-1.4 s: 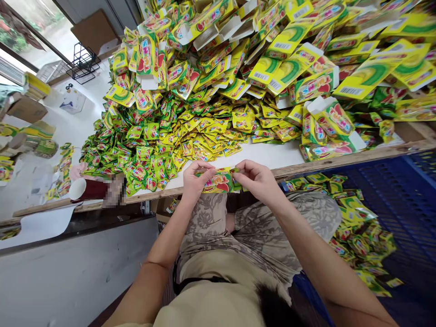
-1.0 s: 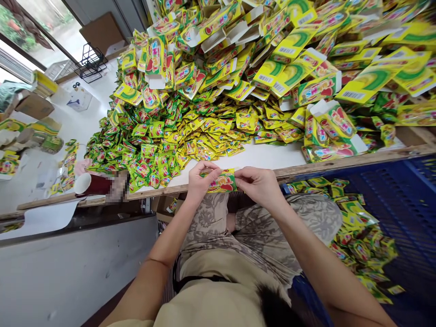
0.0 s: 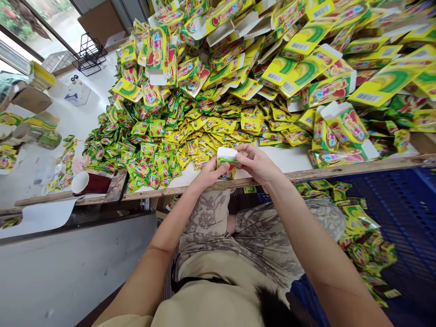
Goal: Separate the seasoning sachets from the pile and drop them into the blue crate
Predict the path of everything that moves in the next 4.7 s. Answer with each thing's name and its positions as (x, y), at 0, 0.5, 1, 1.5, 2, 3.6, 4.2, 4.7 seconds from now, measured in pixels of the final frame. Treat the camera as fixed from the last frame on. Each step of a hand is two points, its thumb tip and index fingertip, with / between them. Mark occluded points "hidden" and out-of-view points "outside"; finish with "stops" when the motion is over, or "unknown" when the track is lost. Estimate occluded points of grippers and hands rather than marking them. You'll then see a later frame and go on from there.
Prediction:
yellow-green printed carton: (227, 163) (222, 173) (224, 172) (223, 170) (226, 170) hidden hidden hidden
left hand: (228, 162)/(231, 159) (224, 162)/(221, 162) (224, 164)/(225, 162) (221, 160)/(219, 161) (218, 166)/(221, 163) (178, 153)/(171, 143) (184, 157)/(180, 152) (209, 155)/(213, 151)
right hand: (233, 155)/(235, 150) (228, 165)/(230, 163) (228, 165)/(229, 160) (227, 158)/(228, 158) (231, 162)/(226, 162) unknown

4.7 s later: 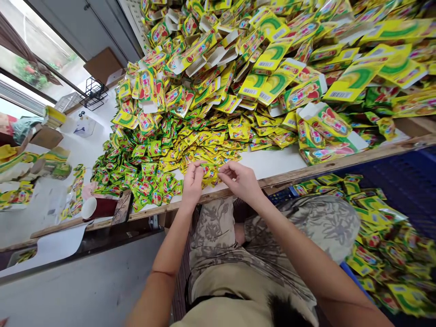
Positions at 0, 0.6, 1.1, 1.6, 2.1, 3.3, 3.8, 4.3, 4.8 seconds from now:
yellow-green printed carton: hidden hidden hidden (192, 168) (212, 179) (224, 185) (219, 184) (221, 184) (219, 188)
yellow carton with barcode: hidden hidden hidden (148, 134) (163, 145) stops
carton with red print and white flap: hidden hidden hidden (160, 123) (179, 166) stops
bunch of yellow-green sachets: (211, 175) (215, 175) (222, 175) (234, 169) (248, 161) (242, 171) (236, 170) (238, 174) (237, 179)
left hand: (203, 168)/(208, 164) (219, 177)/(215, 168) (162, 122)/(134, 117) (183, 172)/(185, 169) (213, 187)/(210, 175) (212, 181)/(208, 180) (207, 178)/(206, 178) stops

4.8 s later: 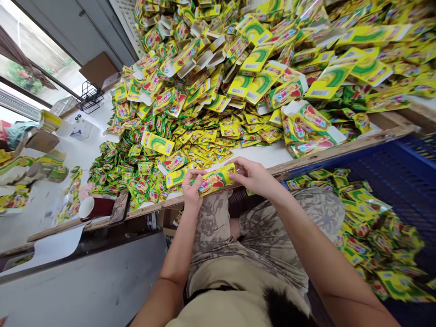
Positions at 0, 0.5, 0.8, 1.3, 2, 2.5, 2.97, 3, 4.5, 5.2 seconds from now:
yellow-green printed carton: (212, 182) (213, 183) (214, 184) (215, 185) (215, 187) (216, 187) (213, 189) (213, 188) (220, 193) (222, 164)
bunch of yellow-green sachets: (229, 173) (230, 176) (229, 180) (229, 183) (231, 186) (232, 187) (229, 192) (229, 192) hidden hidden
left hand: (202, 175)/(202, 174) (201, 175)/(201, 174) (204, 176)/(205, 175) (205, 177)/(205, 176) (205, 177)/(204, 178) (209, 175)/(207, 176) (209, 175)/(206, 175) (209, 175)/(206, 175) (219, 187)/(212, 175) (231, 173)/(224, 165)
right hand: (228, 175)/(227, 169) (228, 179)/(232, 180) (224, 183)/(233, 178) (225, 182)/(232, 183) (227, 181)/(235, 182) (224, 183)/(233, 183) (235, 192)/(226, 190) (236, 193)/(225, 190) (244, 199)/(229, 198) (227, 162)/(231, 152)

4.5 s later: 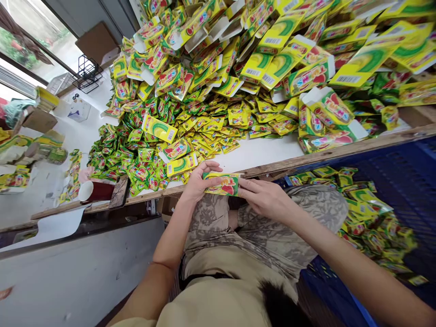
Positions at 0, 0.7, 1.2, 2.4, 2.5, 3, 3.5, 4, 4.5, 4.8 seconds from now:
yellow-green printed carton: (222, 184) (226, 154) (221, 155) (219, 160) (219, 161) (220, 163) (221, 162) (221, 165) hidden hidden
left hand: (221, 179)/(215, 166) (235, 165)/(228, 156) (232, 166)/(226, 154) (216, 152)/(218, 147) (215, 151)/(213, 148) (220, 155)/(214, 151) (217, 153)/(215, 151) (218, 163)/(219, 158) (215, 178)/(220, 177) (149, 155)/(142, 151)
right hand: (247, 192)/(231, 190) (232, 153)/(237, 142) (226, 155)/(221, 143) (220, 150)/(217, 143) (219, 149)/(218, 147) (219, 154)/(218, 151) (220, 150)/(221, 152) (220, 157)/(217, 156) (313, 164)/(312, 161) (208, 166)/(205, 165)

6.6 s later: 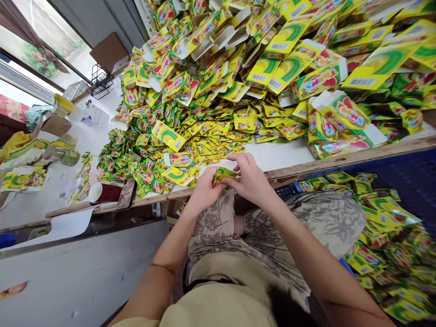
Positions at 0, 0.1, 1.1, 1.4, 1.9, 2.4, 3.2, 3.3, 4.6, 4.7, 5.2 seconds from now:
yellow-green printed carton: (178, 176) (178, 176) (178, 176) (178, 176) (178, 176) (178, 176) (178, 176) (178, 176) (199, 170) (207, 172) (212, 178)
bunch of yellow-green sachets: (224, 175) (224, 173) (228, 170) (229, 171) (228, 171) (225, 168) (233, 171) (234, 171) (233, 169) (234, 167) (233, 164)
left hand: (226, 184)/(228, 172) (227, 182)/(224, 168) (225, 181)/(228, 161) (226, 177)/(221, 169) (226, 174)/(217, 172) (220, 173)/(221, 165) (228, 175)/(220, 173) (229, 175)/(220, 174) (199, 178)/(197, 168) (205, 181)/(203, 172) (211, 180)/(211, 173)
right hand: (224, 178)/(225, 165) (224, 177)/(224, 169) (222, 174)/(219, 158) (227, 169)/(226, 155) (229, 166)/(228, 159) (222, 170)/(226, 155) (227, 166)/(240, 160) (226, 167)/(239, 161) (224, 174)/(235, 166) (225, 169)/(236, 163) (228, 172)/(235, 169)

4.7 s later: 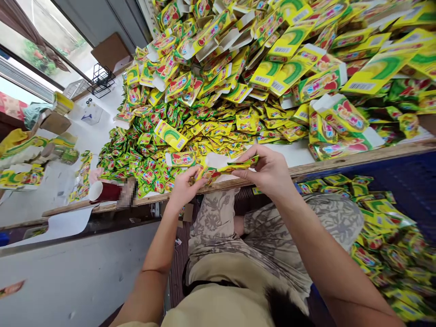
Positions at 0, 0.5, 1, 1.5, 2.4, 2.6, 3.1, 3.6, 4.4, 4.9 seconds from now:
yellow-green printed carton: (210, 171) (215, 177) (220, 183) (223, 180) (224, 182) (227, 164) (229, 163) (227, 166) stops
left hand: (207, 180)/(205, 171) (214, 179)/(214, 172) (216, 180)/(219, 174) (218, 177)/(219, 174) (231, 188)/(225, 185) (232, 169)/(226, 164) (224, 150)/(229, 152) (225, 158)/(223, 155) (222, 161)/(221, 158) (224, 165)/(223, 158)
right hand: (230, 168)/(240, 162) (230, 171)/(238, 168) (229, 170)/(231, 164) (231, 170)/(231, 165) (235, 169)/(228, 166) (238, 154)/(235, 159) (228, 153)/(233, 148) (229, 156)/(231, 157) stops

